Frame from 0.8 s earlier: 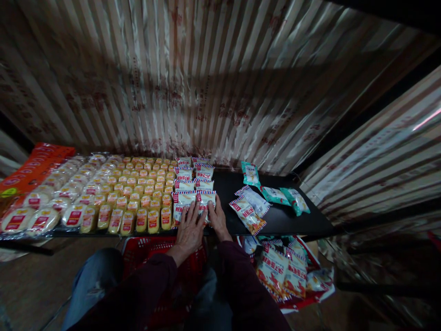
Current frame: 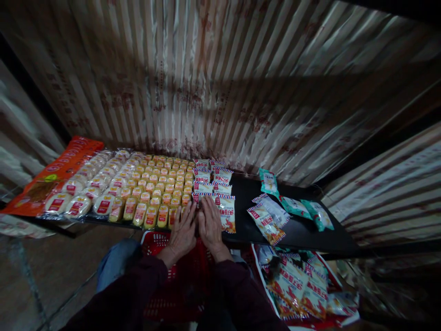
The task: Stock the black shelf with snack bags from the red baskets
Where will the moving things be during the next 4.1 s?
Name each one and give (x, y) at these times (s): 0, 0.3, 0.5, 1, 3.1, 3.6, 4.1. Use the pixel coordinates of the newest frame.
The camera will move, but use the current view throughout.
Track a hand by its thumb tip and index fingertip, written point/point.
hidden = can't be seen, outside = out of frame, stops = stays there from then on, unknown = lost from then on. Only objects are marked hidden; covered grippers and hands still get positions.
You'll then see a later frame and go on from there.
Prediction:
left hand: (195, 228)/(201, 211) (185, 214)/(185, 198) (186, 210)/(185, 197) (192, 192)/(191, 181) (233, 232)/(240, 216) (233, 228)/(239, 213) (235, 230)/(240, 214)
right hand: (201, 213)/(201, 198) (186, 193)/(185, 182) (182, 186)/(180, 178) (203, 171)/(202, 166) (229, 162)/(224, 165) unknown

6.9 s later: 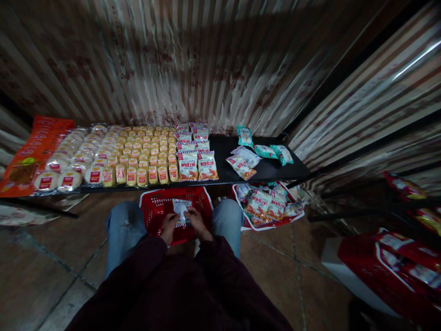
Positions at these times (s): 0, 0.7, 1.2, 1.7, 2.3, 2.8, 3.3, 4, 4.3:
white snack bag with striped edges: (181, 212) (183, 214) (184, 213) (181, 215) (182, 214) (179, 213) (174, 218) (171, 212) (173, 217)
left hand: (181, 213)/(177, 214) (182, 216)/(177, 209) (181, 219)/(180, 214) (178, 217)/(177, 213) (176, 215)/(176, 213) (177, 217)/(174, 217) (168, 219)/(168, 210) (163, 210)/(159, 206) (167, 210)/(164, 208)
right hand: (184, 212)/(186, 212) (185, 208)/(183, 206) (189, 204)/(187, 205) unknown

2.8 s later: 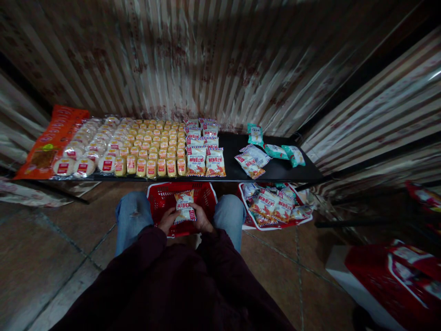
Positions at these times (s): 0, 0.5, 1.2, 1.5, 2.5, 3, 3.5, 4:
white snack bag with striped edges: (185, 207) (179, 211) (177, 205) (179, 210) (186, 207) (186, 204) (191, 197) (196, 194)
left hand: (182, 210)/(180, 210) (174, 211)/(174, 203) (170, 202)/(166, 198) (173, 202)/(170, 201) (181, 204)/(181, 204) (180, 200)/(180, 200) (185, 193)/(185, 192) (189, 187)/(189, 189)

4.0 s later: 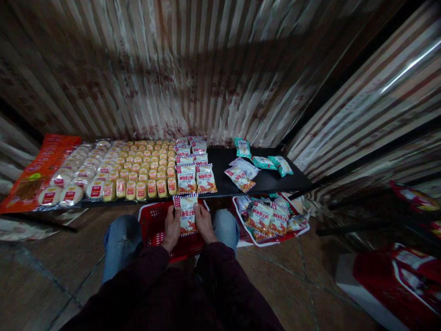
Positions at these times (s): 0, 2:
white snack bag with striped edges: (186, 213) (226, 154)
left hand: (179, 207)/(180, 209) (224, 157)/(221, 154)
right hand: (196, 205)/(191, 212) (232, 145)/(229, 155)

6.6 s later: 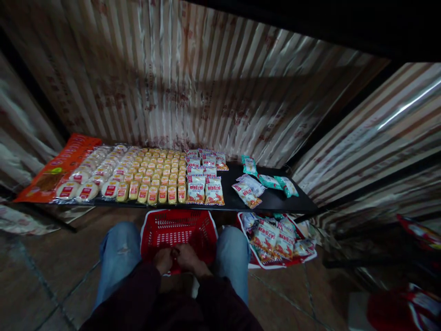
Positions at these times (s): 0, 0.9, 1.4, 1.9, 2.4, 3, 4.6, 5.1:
left hand: (169, 253)/(175, 256) (183, 203)/(187, 191) (199, 197)/(201, 186) (198, 195)/(199, 186) (198, 195)/(201, 183) (206, 195)/(209, 183) unknown
right hand: (176, 250)/(174, 254) (191, 196)/(192, 186) (198, 170)/(198, 167) (195, 167)/(195, 165) (192, 161)/(192, 164) (225, 163)/(222, 163) (221, 155)/(213, 158) (221, 155)/(216, 158)

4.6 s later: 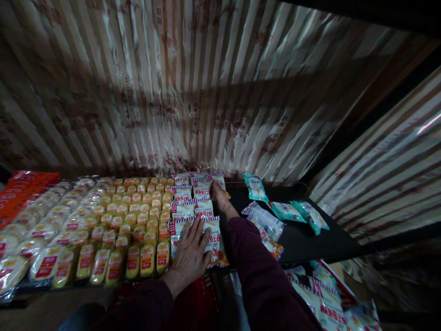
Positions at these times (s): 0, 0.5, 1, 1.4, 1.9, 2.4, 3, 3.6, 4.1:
right hand: (215, 181)/(206, 184) (214, 182)/(209, 184) (216, 196)/(212, 193) (153, 289)/(153, 261) (137, 279)/(146, 251) (141, 270)/(146, 246) (140, 264)/(144, 242) (136, 264)/(140, 243) (125, 265)/(129, 243)

